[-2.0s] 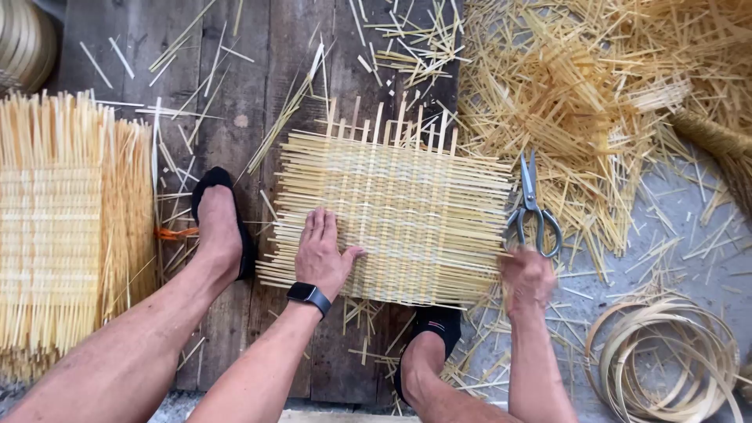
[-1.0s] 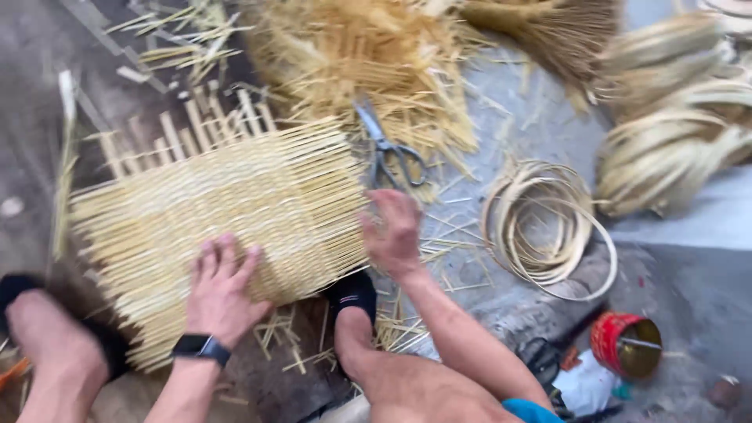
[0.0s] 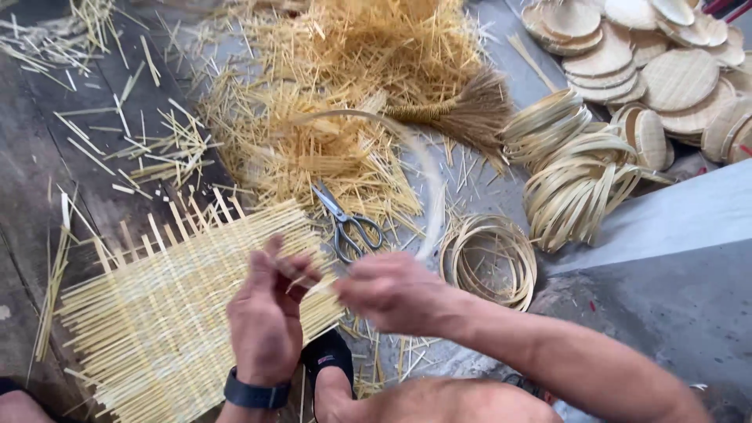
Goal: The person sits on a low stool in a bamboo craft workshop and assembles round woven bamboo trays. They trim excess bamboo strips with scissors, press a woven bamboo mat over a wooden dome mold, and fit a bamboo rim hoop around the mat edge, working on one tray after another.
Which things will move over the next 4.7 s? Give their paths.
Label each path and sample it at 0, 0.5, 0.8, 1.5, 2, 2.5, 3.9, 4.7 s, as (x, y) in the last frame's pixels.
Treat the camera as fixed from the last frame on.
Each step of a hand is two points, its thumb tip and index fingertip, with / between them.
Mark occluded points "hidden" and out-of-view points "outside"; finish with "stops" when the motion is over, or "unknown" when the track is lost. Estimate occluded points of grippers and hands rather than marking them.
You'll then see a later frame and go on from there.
bamboo rim hoop: (358, 200) (303, 338) (238, 298) (263, 295) (219, 286) (238, 307) (241, 308) (237, 321)
left hand: (264, 263)/(284, 242) (206, 301)/(223, 328) (103, 301)/(134, 319) (122, 305)/(149, 315) (102, 320)/(124, 317) (170, 344)/(161, 342) (174, 343)/(164, 346) (185, 272)/(190, 272)
right hand: (345, 305)/(341, 293) (276, 249)/(321, 273) (314, 182)/(304, 217) (313, 211)/(304, 234) (280, 253)/(281, 242) (282, 269)/(283, 262) (286, 268)/(289, 263) (226, 384)/(201, 345)

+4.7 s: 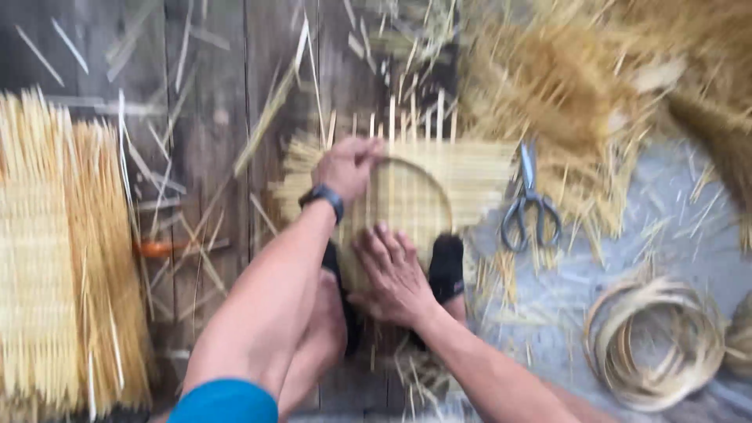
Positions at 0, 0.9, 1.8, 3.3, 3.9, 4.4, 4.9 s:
woven bamboo mat: (394, 211) (374, 213) (421, 223) (409, 201) (400, 206) stops
bamboo rim hoop: (388, 221) (374, 218) (419, 227) (402, 205) (398, 210) stops
metal scissors: (529, 197) (529, 197) (529, 197) (529, 197) (529, 230) (496, 253) (520, 265)
left hand: (380, 146)/(381, 146) (384, 139)/(365, 159) (357, 152)/(353, 177) (383, 237)/(395, 204) (419, 242)/(416, 175) (425, 238)/(406, 172) (425, 235)/(408, 170)
right hand: (357, 280)/(358, 232) (422, 149)/(422, 173) (374, 149)/(389, 151) (521, 242)/(551, 221) (511, 262)/(529, 251) (471, 273)/(496, 252) (489, 281)/(512, 268)

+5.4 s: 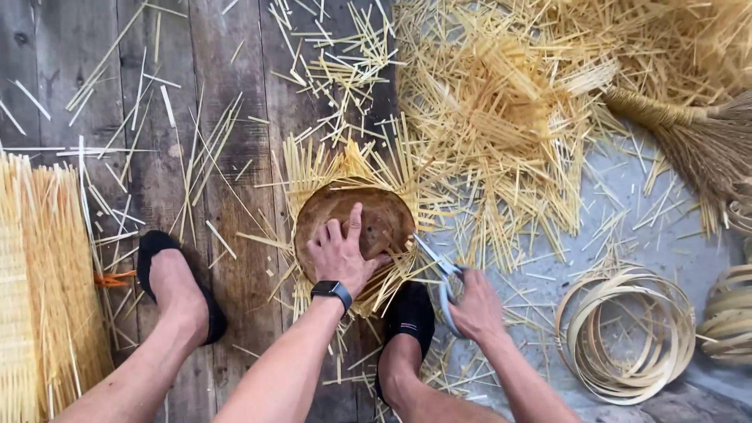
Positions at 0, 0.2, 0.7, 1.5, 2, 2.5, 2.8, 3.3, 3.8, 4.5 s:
woven bamboo mat: (353, 235) (351, 233) (369, 236) (341, 243) (346, 244) (339, 257) (339, 257) (333, 249) (337, 257) (328, 258)
bamboo rim hoop: (355, 240) (353, 238) (370, 241) (344, 249) (350, 248) (344, 260) (342, 260) (337, 254) (340, 261) (328, 261)
metal scissors: (447, 271) (436, 256) (509, 245) (447, 230) (451, 225) (444, 242) (432, 232) (429, 226) (430, 232) (419, 230)
round wooden dome mold: (355, 240) (353, 238) (370, 240) (344, 249) (350, 248) (344, 260) (342, 260) (337, 254) (340, 261) (328, 261)
bunch of bamboo offcuts: hidden hidden hidden hidden (399, 180) (442, 200) (447, 196) (450, 205) (455, 205) (442, 197)
left hand: (385, 262)/(356, 202) (384, 262)/(353, 202) (393, 271)/(375, 206) (352, 282)/(364, 220) (375, 285)/(371, 240) (358, 300)/(371, 257) (349, 307)/(369, 265) (352, 278)/(319, 217) (346, 286)/(346, 220) (322, 284)/(347, 240)
right hand: (442, 288)/(461, 267) (434, 278)/(455, 272) (473, 255)/(480, 249) (451, 235)/(458, 233) (459, 241)/(462, 231) (445, 241)/(447, 230) (439, 249)/(441, 231) (440, 240)/(437, 218) (430, 235)/(436, 216) (432, 235)/(440, 231)

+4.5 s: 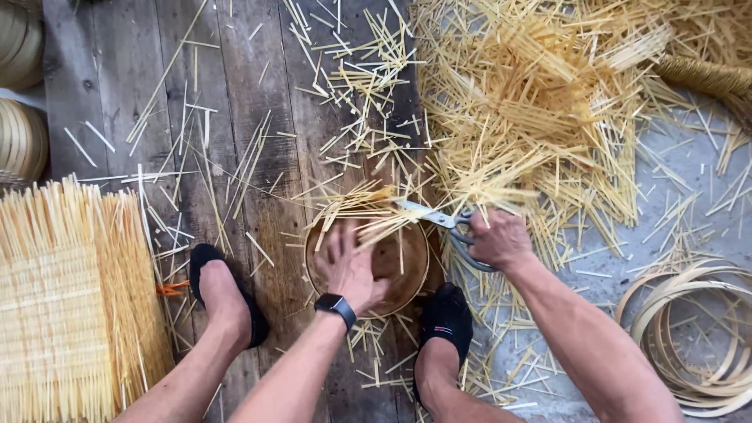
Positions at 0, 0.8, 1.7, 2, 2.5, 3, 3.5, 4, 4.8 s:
bamboo rim hoop: (367, 256) (372, 260) (367, 263) (363, 262) (363, 264) (356, 269) (378, 265) (381, 268) (384, 275)
metal scissors: (449, 222) (431, 213) (436, 224) (432, 222) (555, 187) (521, 250) (538, 206) (519, 209) (519, 209)
round wooden dome mold: (367, 256) (372, 260) (367, 263) (363, 262) (363, 264) (356, 269) (378, 265) (380, 269) (384, 275)
bunch of bamboo offcuts: (482, 190) (413, 218) (416, 233) (413, 234) (427, 227) (462, 248) hidden hidden hidden
left hand: (361, 279)/(385, 236) (394, 293)/(393, 243) (392, 281)/(378, 223) (388, 284)/(381, 227) (389, 281)/(387, 220) (457, 246)/(437, 202) (377, 204)/(368, 195) (412, 212)/(402, 210) (332, 250)/(324, 244)
right hand: (473, 230)/(482, 225) (453, 227)/(465, 207) (454, 242)/(471, 217) (450, 230)/(470, 215) (527, 198)/(531, 218) (523, 267)/(527, 257) (530, 239)/(551, 234) (431, 251)/(436, 253) (440, 269)/(448, 267)

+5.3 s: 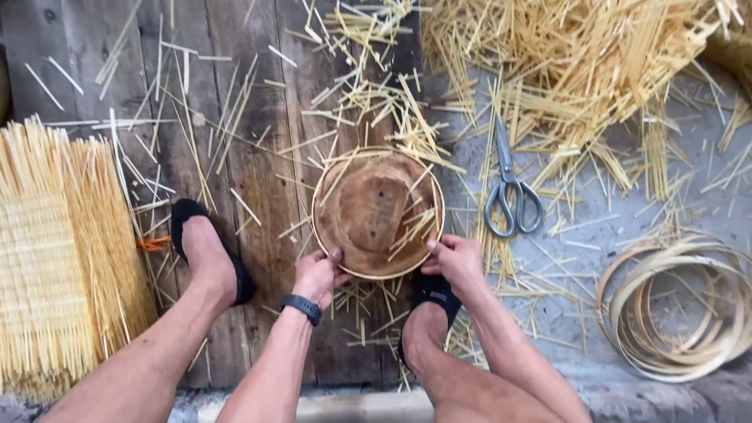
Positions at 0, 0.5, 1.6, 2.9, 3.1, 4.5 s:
woven bamboo mat: hidden (378, 187) (346, 228) outside stops
bamboo rim hoop: (378, 213) (393, 184) (345, 229) outside stops
round wooden dome mold: (378, 213) (405, 200) (480, 252) (368, 211) (370, 212) hidden
woven bamboo mat: (41, 249) (41, 249) (41, 249) outside outside (356, 210)
left hand: (338, 251)/(343, 250) (362, 236)/(348, 207) (328, 276)/(333, 273) (93, 260)/(77, 261) (72, 257)/(50, 256) (339, 301)/(365, 285)
right hand: (430, 245)/(424, 249) (408, 220)/(427, 197) (514, 266)/(494, 250) (424, 234)/(406, 246) (427, 234)/(409, 245) (494, 204)/(466, 204)

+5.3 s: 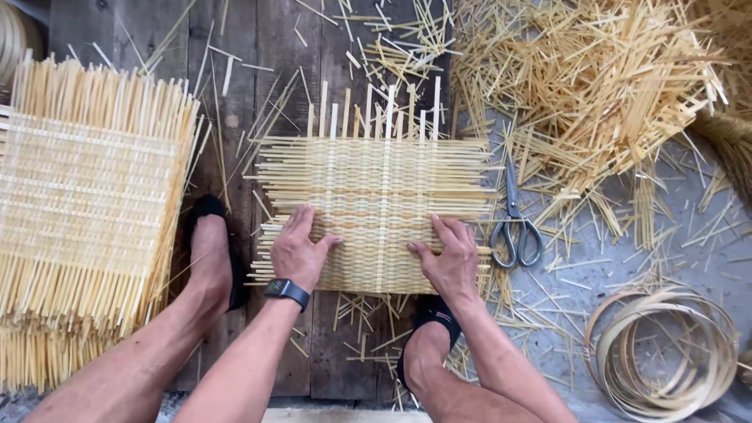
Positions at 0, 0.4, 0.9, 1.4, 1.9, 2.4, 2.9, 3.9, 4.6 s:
woven bamboo mat: (374, 211) (376, 213) (389, 190) (380, 196) stops
bamboo rim hoop: hidden hidden (726, 355) (751, 403) (425, 231) (404, 239) (380, 196) (382, 205) (378, 211)
left hand: (338, 239)/(308, 206) (344, 240)/(314, 205) (373, 269)/(394, 220) (374, 279)/(391, 223) (331, 149)/(352, 164) (321, 163)/(331, 179) (317, 180)/(316, 174) (328, 200)/(321, 192) (340, 184)/(327, 172)
right hand: (411, 243)/(435, 214) (414, 245)/(439, 217) (527, 246)/(552, 235) (665, 360)/(669, 363) (535, 240)/(544, 195) (485, 168)/(471, 150) (449, 195)/(453, 186) (447, 191)/(454, 189) (424, 212)/(442, 181)

